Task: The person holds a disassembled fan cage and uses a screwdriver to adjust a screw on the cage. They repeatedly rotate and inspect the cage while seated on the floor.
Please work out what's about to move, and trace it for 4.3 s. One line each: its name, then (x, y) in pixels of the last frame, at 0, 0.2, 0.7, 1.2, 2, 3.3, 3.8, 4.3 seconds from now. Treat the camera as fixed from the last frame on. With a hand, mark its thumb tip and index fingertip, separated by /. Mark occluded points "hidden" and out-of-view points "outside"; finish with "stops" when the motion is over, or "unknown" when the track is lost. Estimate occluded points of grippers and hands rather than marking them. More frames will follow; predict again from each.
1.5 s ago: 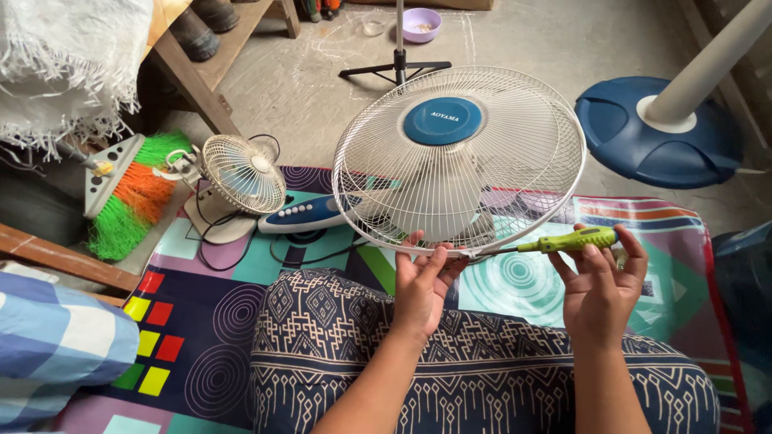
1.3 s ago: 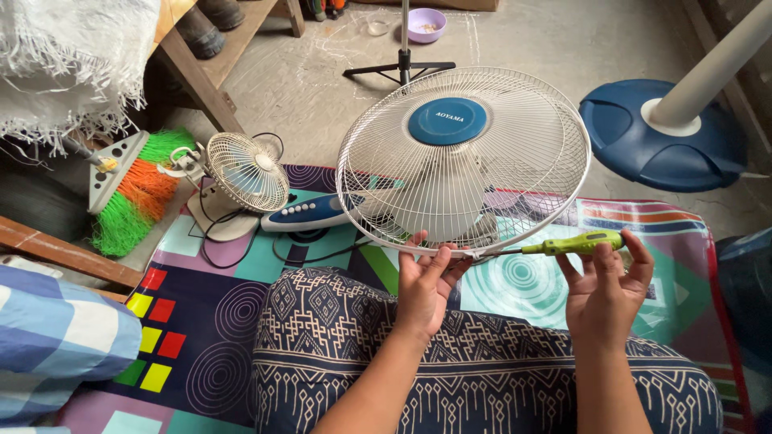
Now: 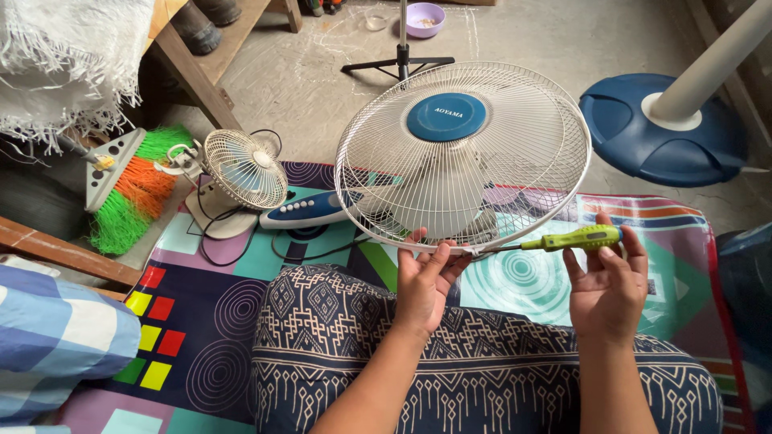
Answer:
left hand: (442, 246)/(426, 229) (441, 245)/(426, 228) (446, 250)/(426, 227) (453, 253)/(425, 225) (453, 250)/(428, 226) (457, 257)/(427, 226) stops
right hand: (611, 251)/(626, 231) (620, 248)/(629, 238) (613, 254)/(627, 227) (609, 248)/(631, 231) (608, 251)/(621, 222) (607, 248)/(619, 223) (613, 246)/(620, 219) (609, 247)/(621, 216)

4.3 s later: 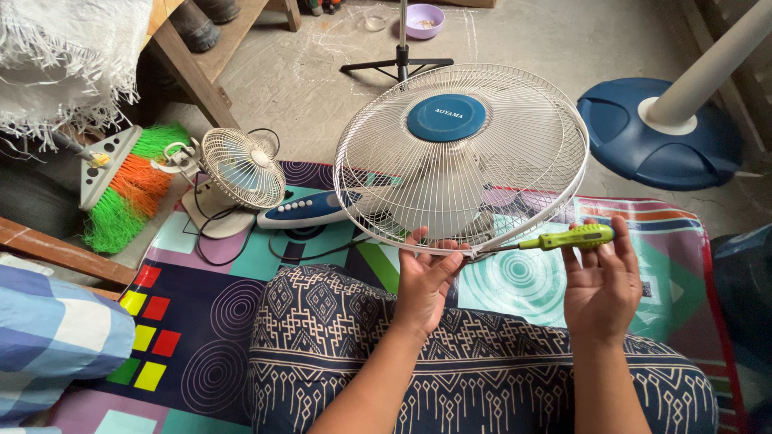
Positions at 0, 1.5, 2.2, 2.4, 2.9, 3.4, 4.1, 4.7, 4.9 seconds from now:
right hand: (607, 250)/(620, 219) (606, 229)/(617, 205) (615, 225)/(621, 201) (611, 228)/(621, 203) (608, 225)/(618, 200) (611, 225)/(627, 210) (615, 232)/(621, 197) (613, 233)/(617, 195) (607, 226)/(620, 195)

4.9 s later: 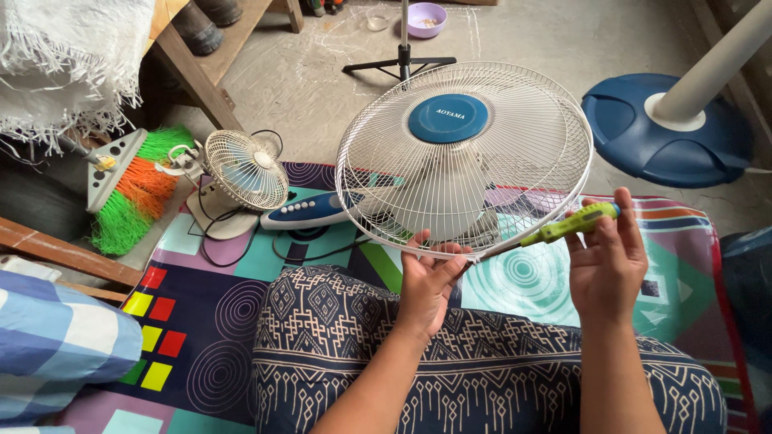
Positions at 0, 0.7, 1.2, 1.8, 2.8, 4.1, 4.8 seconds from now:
green-handled screwdriver: (554, 230) (553, 230) (550, 226) (551, 229) (553, 232) (550, 229) (576, 251)
left hand: (461, 261)/(430, 231) (457, 258)/(427, 229) (459, 261)/(426, 230) (458, 261)/(426, 229) (458, 261)/(427, 230) (457, 262)/(426, 230) (436, 245)/(427, 229)
right hand: (607, 225)/(620, 193) (603, 231)/(619, 193) (600, 229)/(616, 198) (602, 232)/(617, 199) (613, 222)/(618, 194) (597, 231)/(616, 194) (621, 245)/(638, 233)

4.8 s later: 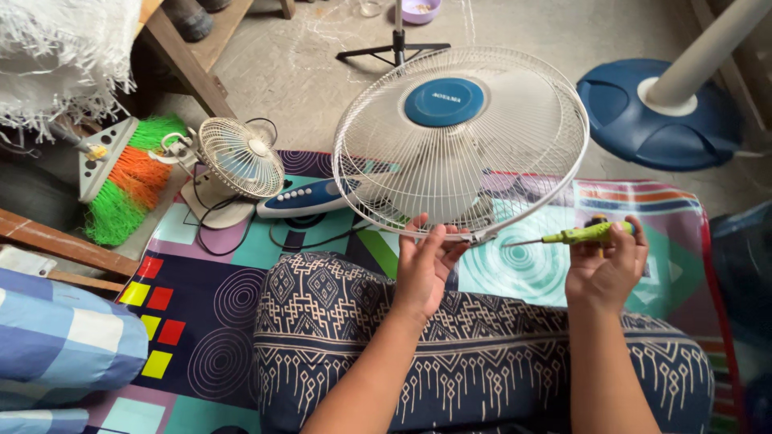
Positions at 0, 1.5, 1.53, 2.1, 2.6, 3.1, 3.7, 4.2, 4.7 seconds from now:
left hand: (436, 231)/(427, 216) (424, 227)/(425, 218) (423, 227)/(424, 218) (412, 229)/(418, 220) (411, 231)/(417, 220) (412, 232)/(419, 222) (406, 230)/(417, 220) (407, 230)/(415, 221) (401, 232)/(409, 217)
right hand: (617, 229)/(634, 218) (534, 212)/(525, 211) (535, 212)/(526, 211) (532, 215)/(531, 207) (531, 217)/(532, 206) (529, 224)/(532, 205) (544, 214)/(534, 199) (541, 217)/(541, 199) (542, 214)/(542, 202)

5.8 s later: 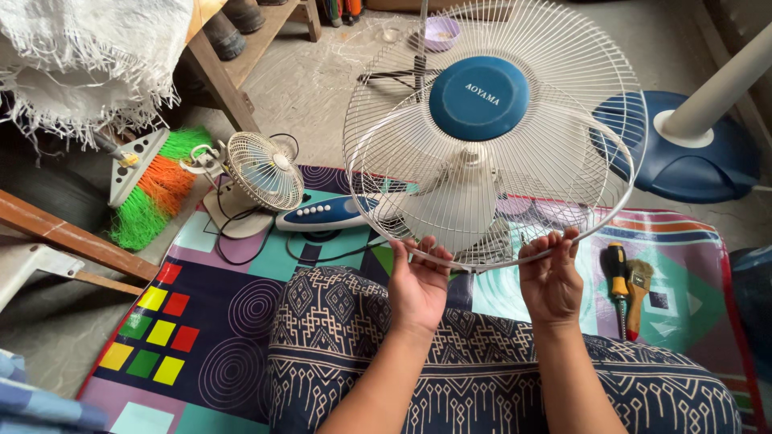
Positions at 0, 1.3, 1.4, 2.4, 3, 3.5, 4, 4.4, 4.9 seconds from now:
white wire fan cage with blue AOYAMA center cap: (489, 124) (482, 122) (478, 130) (502, 134) (505, 176) (494, 173) (488, 169) (468, 171) (448, 186)
left hand: (392, 243)/(411, 245) (364, 225)/(383, 236) (365, 223)/(384, 233) (355, 220)/(384, 220) (339, 195)/(354, 207) (330, 192)/(343, 199) (320, 193)/(332, 209) (310, 196)/(325, 209) (290, 201)/(310, 211)
right hand: (568, 245)/(571, 234) (530, 261)/(545, 246) (530, 258)/(548, 236) (560, 274)/(585, 246) (589, 312)/(612, 293) (578, 308)/(597, 285) (559, 302)/(579, 279) (536, 307)/(554, 283) (533, 301)/(538, 269)

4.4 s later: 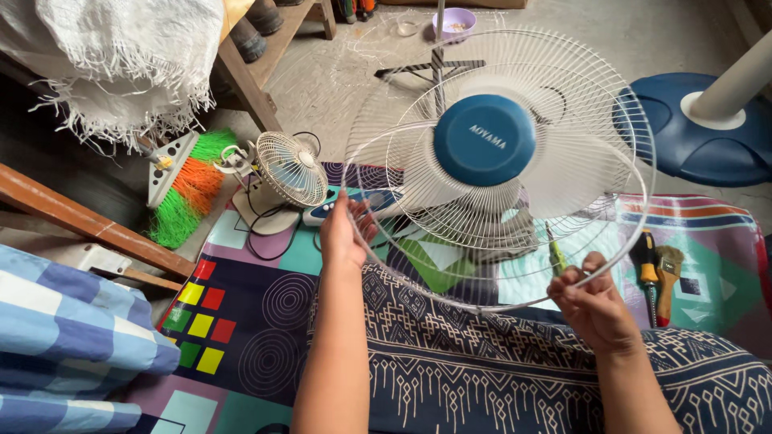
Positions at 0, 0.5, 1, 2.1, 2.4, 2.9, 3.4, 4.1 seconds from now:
white wire fan cage with blue AOYAMA center cap: (495, 160) (475, 176) (478, 182) (518, 169) (510, 164) (522, 140) (532, 132) (538, 139)
left hand: (339, 191)/(353, 204) (320, 197)/(339, 206) (318, 202)/(336, 218) (360, 192)/(378, 209) (368, 167)/(386, 184) (378, 156)/(393, 170) (384, 146)/(400, 160) (380, 164)/(399, 177)
right hand: (568, 294)/(586, 270) (566, 288)/(569, 256) (633, 237)/(600, 232) (676, 174)/(655, 171) (656, 160)/(638, 158) (668, 127)/(652, 129) (683, 121)/(666, 122) (693, 101)/(674, 110)

